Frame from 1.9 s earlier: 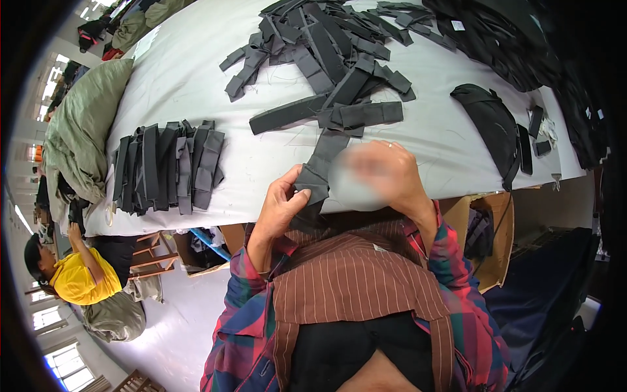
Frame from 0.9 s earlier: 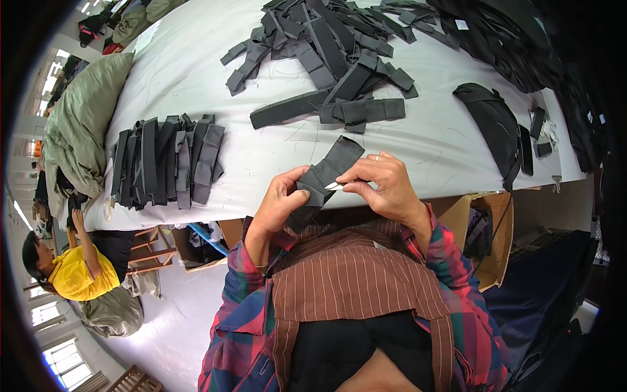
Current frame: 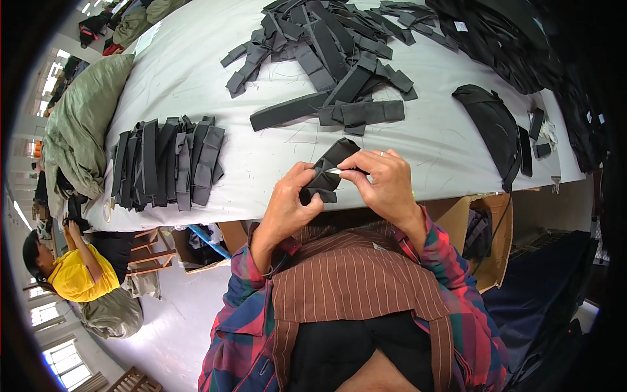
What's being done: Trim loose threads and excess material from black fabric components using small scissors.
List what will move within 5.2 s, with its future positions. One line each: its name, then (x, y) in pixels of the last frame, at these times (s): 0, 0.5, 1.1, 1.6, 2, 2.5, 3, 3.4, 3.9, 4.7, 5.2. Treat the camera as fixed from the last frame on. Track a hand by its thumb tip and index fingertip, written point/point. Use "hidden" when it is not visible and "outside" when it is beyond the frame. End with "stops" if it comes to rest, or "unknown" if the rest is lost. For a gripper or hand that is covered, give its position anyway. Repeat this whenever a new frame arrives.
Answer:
black padded fabric strap: (327, 169) (328, 166) (324, 149) (341, 150) (332, 155) (326, 151) (322, 152) (319, 150) (317, 148) (321, 150) (342, 206)
small thread snips with green ribbon: (341, 171) (340, 170) (355, 175) (350, 204) (356, 162) (352, 184) (361, 181) (361, 181) (362, 177) (364, 172) (368, 161)
left hand: (318, 197)/(320, 179) (318, 198)/(319, 179) (312, 184)/(311, 163) (326, 179)/(321, 174) (331, 173)/(332, 161) (330, 167)/(328, 155) (320, 167)/(320, 152) (316, 166)/(316, 151) (315, 164)/(315, 149) (315, 158)/(314, 144) (335, 173)/(338, 161)
right hand: (344, 173)/(348, 168) (344, 172)/(348, 166) (346, 187)/(346, 166) (346, 199)/(342, 194) (344, 167)/(347, 165) (353, 192)/(352, 179) (362, 187)/(362, 180) (363, 188)/(364, 179) (361, 186)/(361, 176) (353, 188)/(353, 167) (350, 156)/(355, 157)

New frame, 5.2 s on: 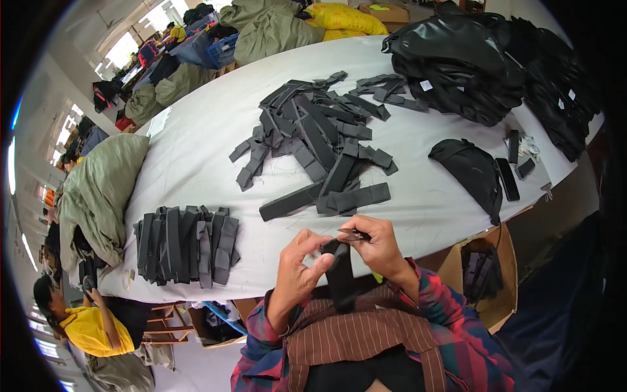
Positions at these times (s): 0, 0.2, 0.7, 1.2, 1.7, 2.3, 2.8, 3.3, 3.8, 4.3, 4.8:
black padded fabric strap: (339, 273) (334, 275) (325, 277) stops
small thread snips with green ribbon: (355, 235) (342, 237) (342, 242) (340, 243) (339, 242) (337, 239) (335, 241) (330, 240) (325, 247) stops
left hand: (329, 249)/(331, 239) (325, 244)/(337, 238) (315, 253)/(320, 241) (316, 254)/(326, 250) (319, 255)/(326, 252) (323, 256)/(329, 247) (320, 255)/(329, 249) (300, 247)/(329, 245) (301, 248)/(326, 250) (302, 246)/(323, 250) (310, 247)/(318, 254)
right hand: (340, 234)/(344, 233) (334, 239)/(336, 237) (342, 250)/(339, 237) (342, 247)/(340, 237) (342, 246)/(340, 239) (344, 242)/(337, 234) (346, 241)/(340, 236) (338, 243)/(332, 235) (338, 249)/(330, 241) stops

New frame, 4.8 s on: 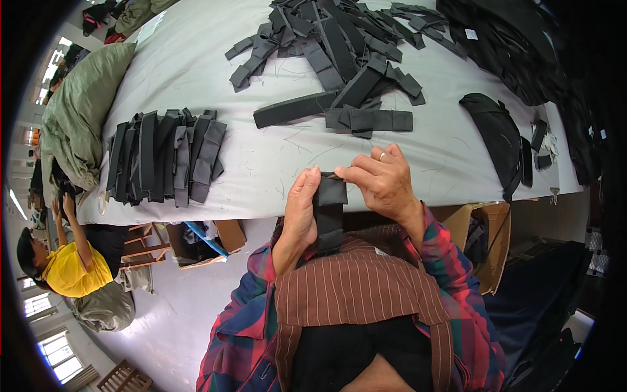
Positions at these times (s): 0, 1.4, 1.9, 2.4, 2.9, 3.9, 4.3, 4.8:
black padded fabric strap: (330, 210) (331, 212) (331, 212) (331, 199) (319, 200) stops
small thread snips with green ribbon: (334, 174) (338, 178) (338, 177) (347, 155) (349, 182) (338, 189) (333, 193) hidden
left hand: (313, 168)/(321, 177) (317, 172)/(321, 186) (316, 171)/(321, 185) (310, 161)/(327, 159) (298, 167)/(313, 170) (300, 172)/(317, 173) (300, 172)/(311, 168) (299, 173)/(313, 173)
right hand: (351, 176)/(342, 170) (350, 180)/(346, 175) (351, 178)/(346, 173) (337, 155)/(340, 152) (346, 190)/(342, 178) (340, 192)/(342, 187) (338, 198)/(331, 184) (327, 210)/(315, 200)

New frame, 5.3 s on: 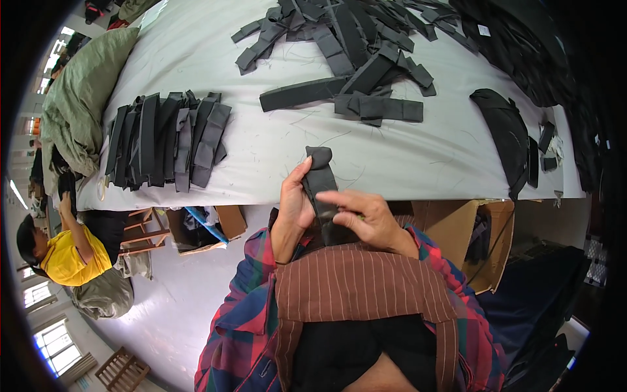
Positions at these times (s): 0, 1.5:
left hand: (304, 159)/(320, 160) (289, 164)/(310, 155)
right hand: (335, 223)/(319, 208) (368, 177)/(368, 149)

